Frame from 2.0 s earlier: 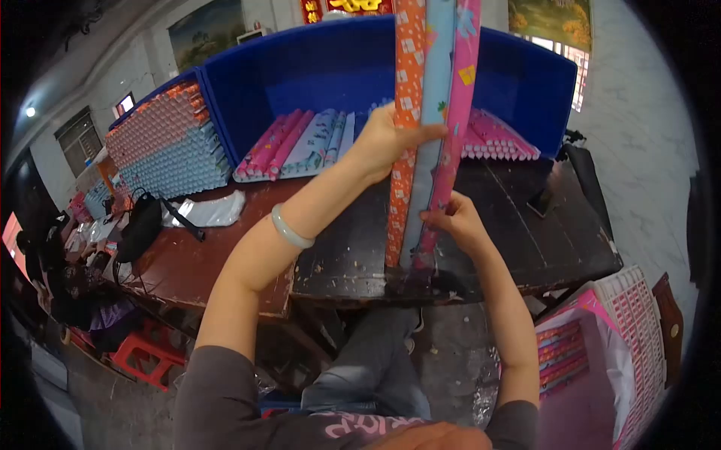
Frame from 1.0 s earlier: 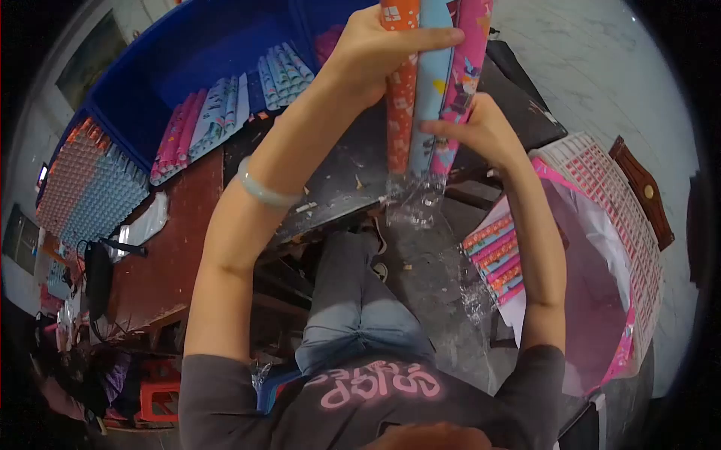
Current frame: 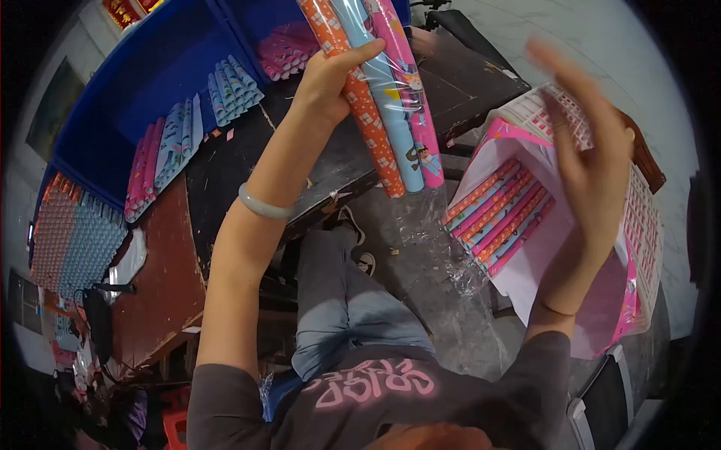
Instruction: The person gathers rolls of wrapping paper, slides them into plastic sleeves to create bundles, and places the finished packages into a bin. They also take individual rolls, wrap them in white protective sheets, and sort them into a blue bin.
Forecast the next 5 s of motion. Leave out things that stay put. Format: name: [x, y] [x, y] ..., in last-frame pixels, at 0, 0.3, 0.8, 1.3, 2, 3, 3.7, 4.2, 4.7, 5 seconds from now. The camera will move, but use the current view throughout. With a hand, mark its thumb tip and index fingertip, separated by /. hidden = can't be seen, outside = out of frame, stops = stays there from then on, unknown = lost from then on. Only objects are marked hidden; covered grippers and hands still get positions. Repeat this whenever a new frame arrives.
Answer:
three wrapping paper rolls (orange, blue, pink) in a clear sleeve: [372, 62] [358, 40] [364, 35] [354, 45] [377, 79] [451, 144] [488, 243] [504, 318] [518, 271] [535, 251]
left hand: [379, 46]/[377, 40] [375, 57]/[366, 44] [385, 59]/[376, 42] [369, 55]/[361, 44] [392, 83]/[387, 70] [467, 160]/[471, 151] [496, 296]/[497, 286] [506, 328]/[506, 327] [478, 317]/[475, 317] [471, 308]/[469, 309]
right hand: [537, 115]/[542, 74] [426, 266]/[414, 244] [419, 273]/[404, 246] [433, 275]/[443, 244] [453, 324]/[452, 310] [489, 327]/[488, 323] [472, 380]/[470, 368] [450, 389]/[447, 385] [475, 321]/[472, 317] [498, 292]/[493, 292]

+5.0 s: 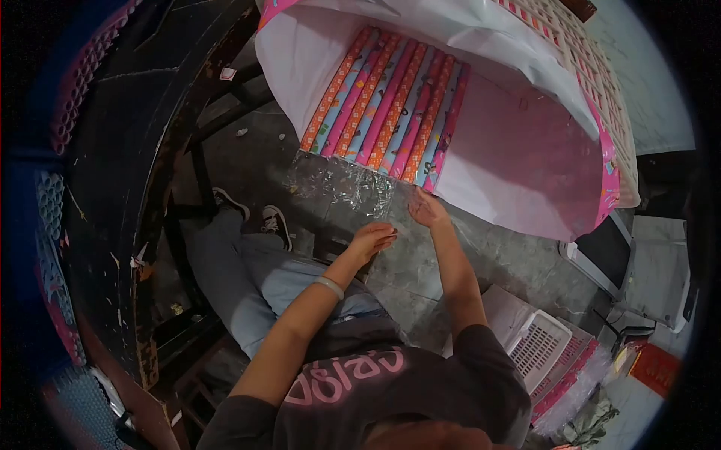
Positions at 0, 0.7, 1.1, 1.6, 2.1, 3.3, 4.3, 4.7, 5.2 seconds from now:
three wrapping paper rolls (orange, blue, pink) in a clear sleeve: [442, 124] [439, 120] [438, 120] [435, 121] [434, 119] [416, 110] stops
left hand: [390, 229]/[391, 227] [258, 262]/[266, 253] [257, 277]/[264, 266] [259, 279]/[266, 268] [261, 279]/[267, 269] [260, 281]/[265, 270] [217, 359]/[217, 341] [176, 447]/[162, 436] [99, 377]/[81, 372]
right hand: [416, 189]/[411, 190] [450, 130]/[459, 119] [432, 121]/[443, 108] [415, 115]/[432, 98] [430, 105]/[448, 90] [470, 142]/[486, 135] [393, 156]/[386, 144] [260, 278]/[238, 262] [94, 348]/[97, 340]

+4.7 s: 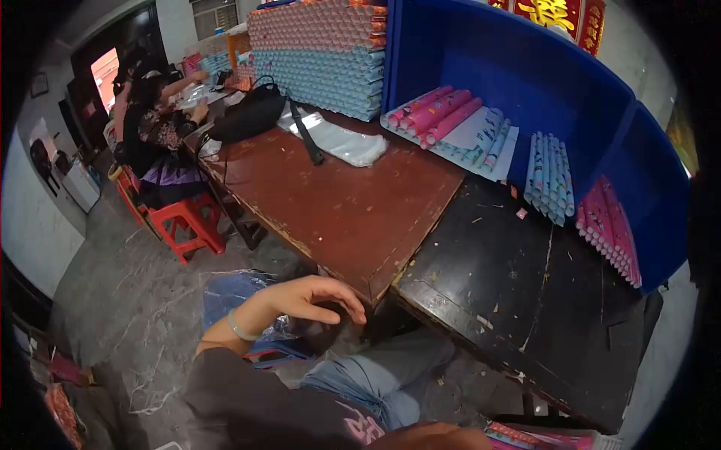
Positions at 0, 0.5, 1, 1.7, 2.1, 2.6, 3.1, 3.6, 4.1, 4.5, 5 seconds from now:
light blue patterned wrapping paper roll: [497, 144] [497, 144] [496, 139] [506, 184] [508, 264] [472, 282] [473, 302] [459, 299] [464, 302] [470, 295] [472, 283]
left hand: [338, 320]/[361, 312] [418, 204]/[437, 182] [408, 195]/[421, 177] [410, 201]/[424, 187] [429, 228]/[445, 211] [457, 263]/[483, 252] [453, 266]/[479, 257] [441, 253]/[473, 254] [446, 260]/[474, 257] [455, 264]/[475, 260] [460, 275]/[484, 264]
right hand: [456, 434]/[465, 415] [504, 318]/[495, 302] [489, 168]/[492, 154] [510, 233]/[511, 202] [508, 356]/[522, 319] [497, 373]/[501, 344] [500, 375]/[508, 362] [489, 374]/[499, 365] [489, 375]/[498, 368] [506, 394]/[512, 380] [504, 370]/[513, 356]

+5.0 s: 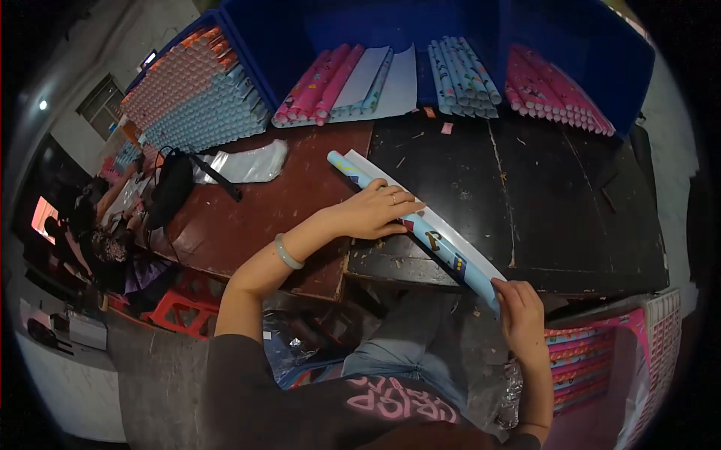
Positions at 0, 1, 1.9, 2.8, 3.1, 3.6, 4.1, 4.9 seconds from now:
three wrapping paper rolls (orange, blue, pink) in a clear sleeve: [580, 385] [580, 385] [580, 385] [565, 400] [538, 413] [520, 426] [524, 388] [433, 273]
left hand: [404, 229]/[422, 205] [405, 246]/[416, 222] [400, 247]/[415, 233] [445, 344]/[471, 338] [464, 359]/[486, 349] [462, 372]/[484, 364] [456, 395]/[479, 391] [406, 191]/[412, 174]
right hand: [498, 300]/[499, 283] [475, 327]/[473, 286] [420, 190]/[417, 165] [534, 412]/[523, 413] [506, 425]/[503, 420] [494, 438]/[495, 433] outside [556, 317]/[545, 318]

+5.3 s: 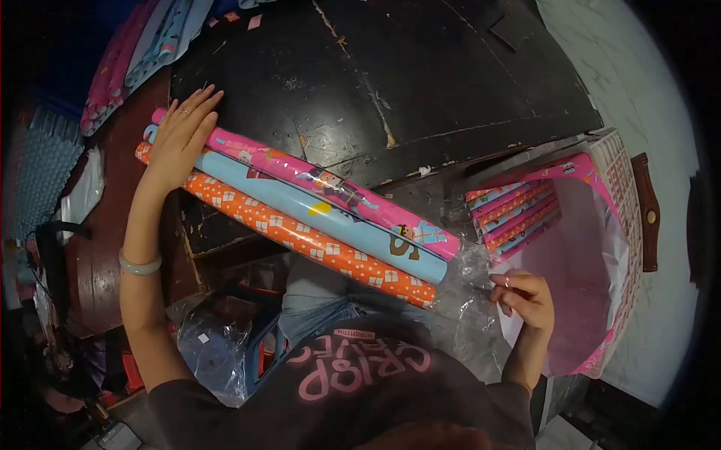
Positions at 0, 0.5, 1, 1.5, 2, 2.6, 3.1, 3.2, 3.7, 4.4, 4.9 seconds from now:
three wrapping paper rolls (orange, blue, pink) in a clear sleeve: [299, 202] [291, 204] [306, 197] [287, 188] [313, 173] [443, 178] [404, 157] [409, 156] [381, 149] [346, 151] [346, 152]
right hand: [505, 299]/[494, 282] [476, 301]/[475, 285] [472, 265]/[458, 261] [479, 229]/[474, 237] [537, 216]/[531, 221] [550, 203]/[542, 210] [540, 184]/[543, 181] [528, 194]/[533, 181] [507, 184]/[501, 172] stops

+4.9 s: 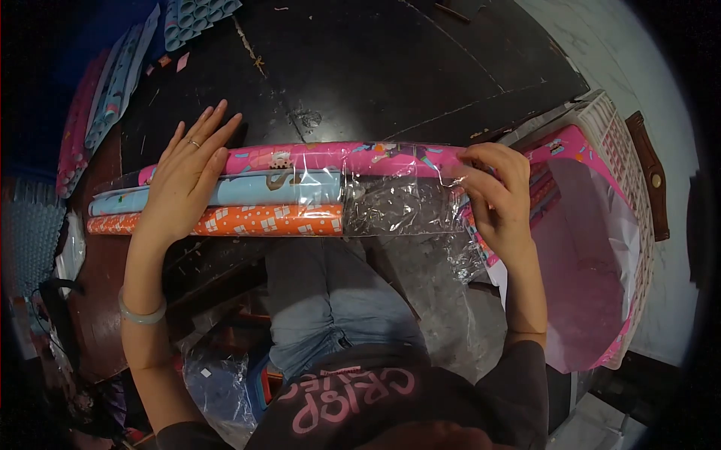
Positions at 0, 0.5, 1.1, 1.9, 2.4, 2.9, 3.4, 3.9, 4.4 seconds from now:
three wrapping paper rolls (orange, blue, pink) in a clear sleeve: [268, 188] [268, 189] [302, 215] [331, 251] [335, 258] [329, 261] [330, 263] [344, 259] [345, 260]
right hand: [475, 188]/[455, 171] [472, 187]/[471, 164] [492, 214]/[514, 179] [441, 278]/[434, 272] [444, 260]/[445, 260] [450, 298]/[430, 269] [471, 257]/[464, 261] [461, 248]/[476, 222] [458, 251]/[465, 232]

